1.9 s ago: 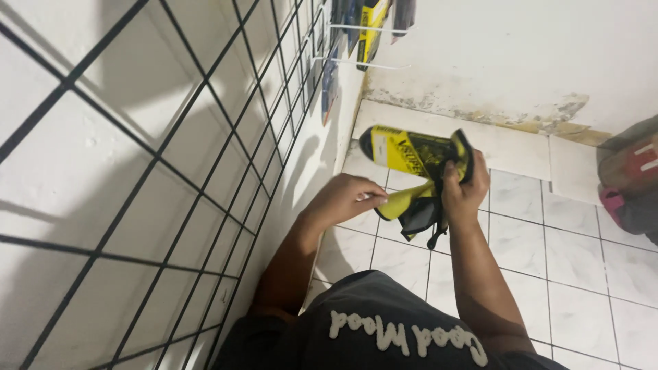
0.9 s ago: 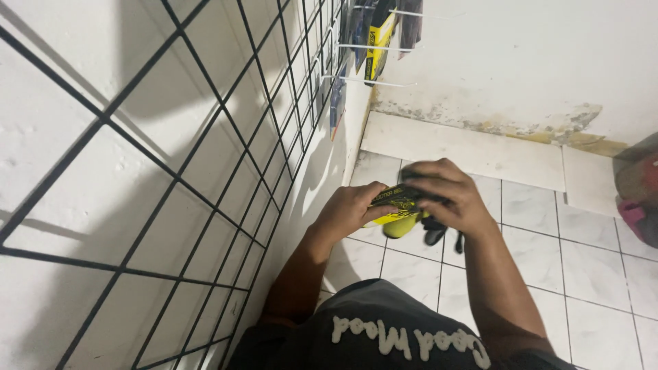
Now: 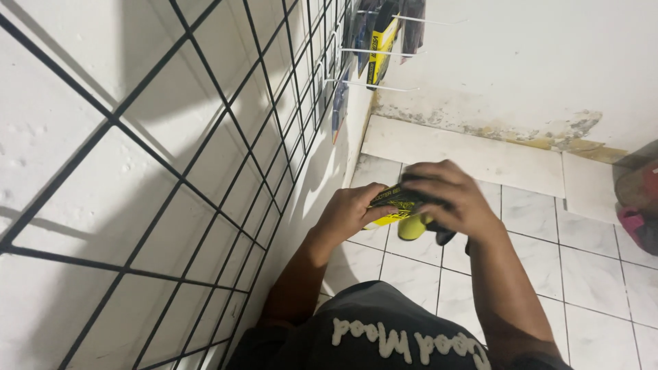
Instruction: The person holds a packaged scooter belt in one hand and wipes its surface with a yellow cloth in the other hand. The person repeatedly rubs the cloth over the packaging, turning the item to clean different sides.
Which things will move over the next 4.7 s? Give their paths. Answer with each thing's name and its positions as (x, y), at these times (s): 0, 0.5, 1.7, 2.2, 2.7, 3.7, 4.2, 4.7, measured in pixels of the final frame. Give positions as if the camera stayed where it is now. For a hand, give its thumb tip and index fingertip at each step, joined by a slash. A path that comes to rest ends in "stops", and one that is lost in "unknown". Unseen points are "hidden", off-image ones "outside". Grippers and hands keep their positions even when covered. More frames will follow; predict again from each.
scooter belt in yellow and black sleeve: (395, 203) (391, 200) (392, 206) (391, 203) (382, 194) (387, 197) (378, 196) (382, 192)
yellow and dark grey cloth: (427, 214) (422, 202) (431, 214) (430, 206) (415, 211) (428, 201) (410, 199) (421, 206)
left hand: (392, 209)/(387, 192) (389, 203)/(384, 186) (390, 202)/(389, 192) (393, 213)/(385, 189) (377, 194)/(369, 178) (382, 198)/(377, 184) (385, 201)/(377, 183) (381, 195)/(372, 178)
right hand: (418, 209)/(405, 182) (416, 194)/(416, 166) (421, 199)/(423, 184) (415, 189)/(425, 179) (413, 191)/(412, 191) (443, 181)/(449, 179) (409, 190)/(410, 162) (443, 178)/(431, 167)

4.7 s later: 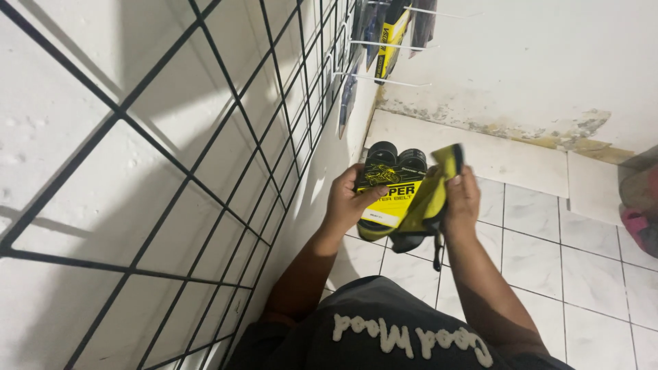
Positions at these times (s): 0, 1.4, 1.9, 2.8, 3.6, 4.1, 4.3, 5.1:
scooter belt in yellow and black sleeve: (390, 188) (390, 167) (363, 169) (384, 161) (376, 157) (376, 154) (390, 146) (371, 161)
yellow and dark grey cloth: (430, 202) (391, 219) (386, 214) (390, 175) (373, 185) (371, 184) (369, 171) (393, 184)
left hand: (389, 191)/(380, 174) (394, 188)/(339, 146) (381, 186)/(357, 149) (347, 167)/(374, 171) (342, 164)/(365, 167) (345, 156)/(373, 157) (354, 148)/(383, 152) (351, 146)/(378, 155)
right hand: (453, 175)/(441, 163) (397, 206)/(412, 180) (378, 228)/(385, 203) (368, 210)/(361, 184) (361, 208)/(351, 183) (349, 211)/(341, 187) (358, 190)/(353, 162) (377, 164)/(377, 133)

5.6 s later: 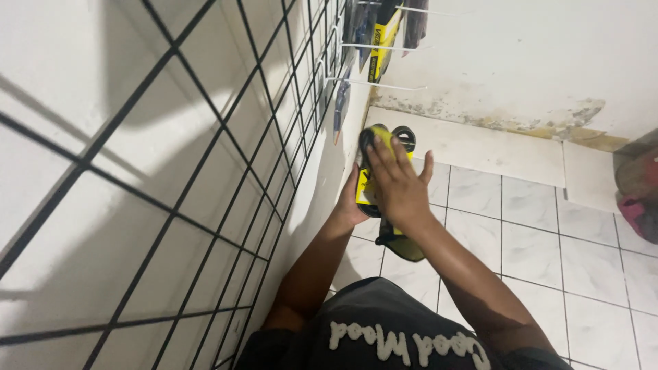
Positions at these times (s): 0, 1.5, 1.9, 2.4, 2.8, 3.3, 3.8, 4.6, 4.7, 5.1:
scooter belt in yellow and black sleeve: (378, 170) (376, 164) (370, 159) (373, 165) (372, 168) (365, 161) (381, 158) (380, 154) (378, 153) (385, 155)
yellow and dark grey cloth: (389, 185) (376, 207) (374, 196) (386, 179) (396, 195) (380, 219) (401, 203) (393, 183) (392, 189) (399, 191)
left hand: (353, 159)/(384, 163) (347, 159)/(377, 162) (340, 153)/(374, 156) (340, 161)/(370, 162) (342, 160)/(375, 162) (329, 166)/(362, 159) (374, 179)/(375, 155) (357, 171)/(367, 157) (356, 174)/(366, 164) (354, 169)/(370, 154)
right hand: (377, 180)/(368, 147) (393, 215)/(365, 191) (382, 210)/(362, 194) (392, 200)/(374, 176) (403, 185)/(389, 161) (377, 204)/(392, 170) (403, 193)/(412, 165) (370, 220)/(377, 178) (366, 229)/(368, 191) (360, 232)/(367, 186)

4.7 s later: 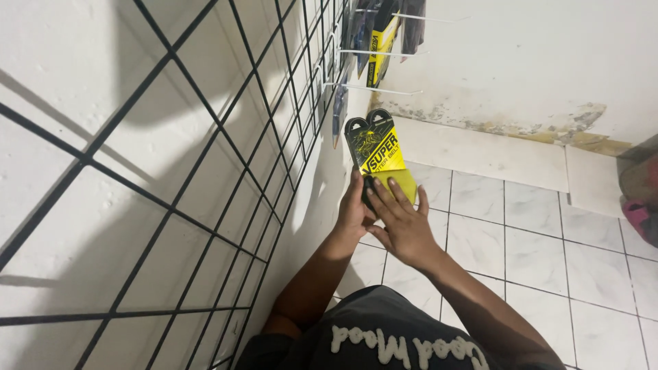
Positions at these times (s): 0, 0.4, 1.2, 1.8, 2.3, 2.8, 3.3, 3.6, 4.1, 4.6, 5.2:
scooter belt in yellow and black sleeve: (377, 155) (385, 157) (393, 174) (391, 168) (392, 176) (395, 179) (402, 178) (400, 174) (418, 178) (424, 175) (404, 179)
yellow and dark grey cloth: (392, 190) (399, 192) (405, 165) (396, 170) (413, 166) (414, 175) (423, 201) (424, 206) (433, 221) (451, 188) (428, 191)
left hand: (356, 176)/(366, 166) (354, 171)/(370, 157) (368, 177)/(389, 166) (360, 175)/(381, 166) (385, 191)/(391, 164) (393, 196)/(389, 169) (384, 187)/(381, 155) (379, 182)/(368, 152) (403, 197)/(389, 157) (404, 194)/(394, 165) (393, 187)/(395, 170)
right hand: (367, 231)/(368, 192) (360, 234)/(367, 188) (377, 185)/(380, 147) (372, 200)/(366, 166) (391, 170)/(396, 132) (402, 169)/(420, 131) (427, 207)/(433, 167) (404, 242)/(430, 167) (437, 181)/(437, 167) (450, 171)/(458, 156) (447, 188)/(432, 175)

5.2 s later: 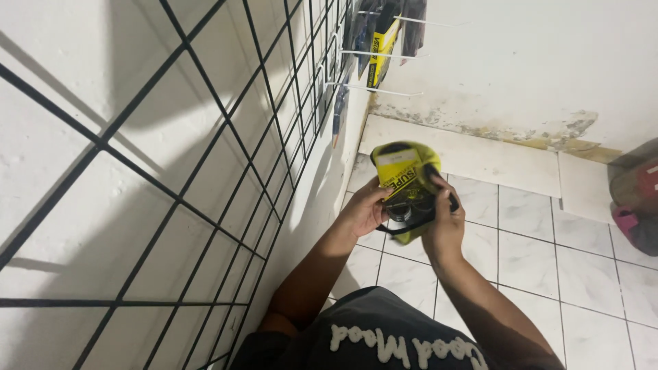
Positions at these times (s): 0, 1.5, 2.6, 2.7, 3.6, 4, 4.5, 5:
yellow and dark grey cloth: (427, 193) (412, 210) (418, 224) (419, 227) (415, 223) (421, 224) (418, 229) (416, 234)
left hand: (391, 189)/(393, 172) (388, 192)/(373, 159) (395, 193)/(376, 153) (396, 196)/(375, 154) (393, 195)/(372, 151) (393, 197)/(378, 154) (394, 193)/(372, 151) (407, 203)/(384, 157)
right hand: (445, 190)/(430, 177) (407, 238)/(392, 219) (419, 202)/(424, 183) (427, 199)/(432, 179) (391, 229)/(418, 187) (403, 234)/(423, 195) (402, 228)/(433, 188) (391, 237)/(443, 191)

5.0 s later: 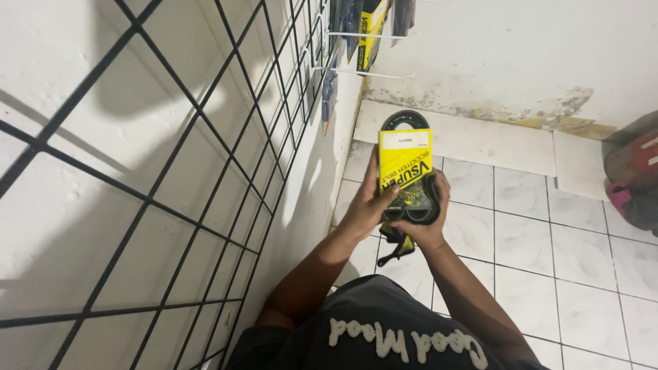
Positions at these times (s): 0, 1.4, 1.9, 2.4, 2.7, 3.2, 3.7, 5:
scooter belt in yellow and black sleeve: (406, 164) (407, 164) (400, 162) (406, 166) (407, 166) (406, 165) (404, 164) (390, 157)
yellow and dark grey cloth: (411, 219) (403, 221) (405, 235) (400, 238) (402, 241) (400, 240) (427, 192) (397, 203)
left hand: (401, 188)/(376, 141) (398, 190)/(372, 145) (398, 188)/(371, 137) (397, 192)/(374, 141) (395, 190)/(374, 139) (396, 188)/(373, 140) (393, 186)/(372, 140) (384, 179)/(358, 137)
right hand: (386, 223)/(437, 174) (384, 221)/(437, 179) (413, 229)/(409, 202) (403, 232)/(409, 189) (398, 229)/(405, 189) (391, 224)/(402, 192) (442, 175)/(447, 138) (383, 194)/(415, 162)

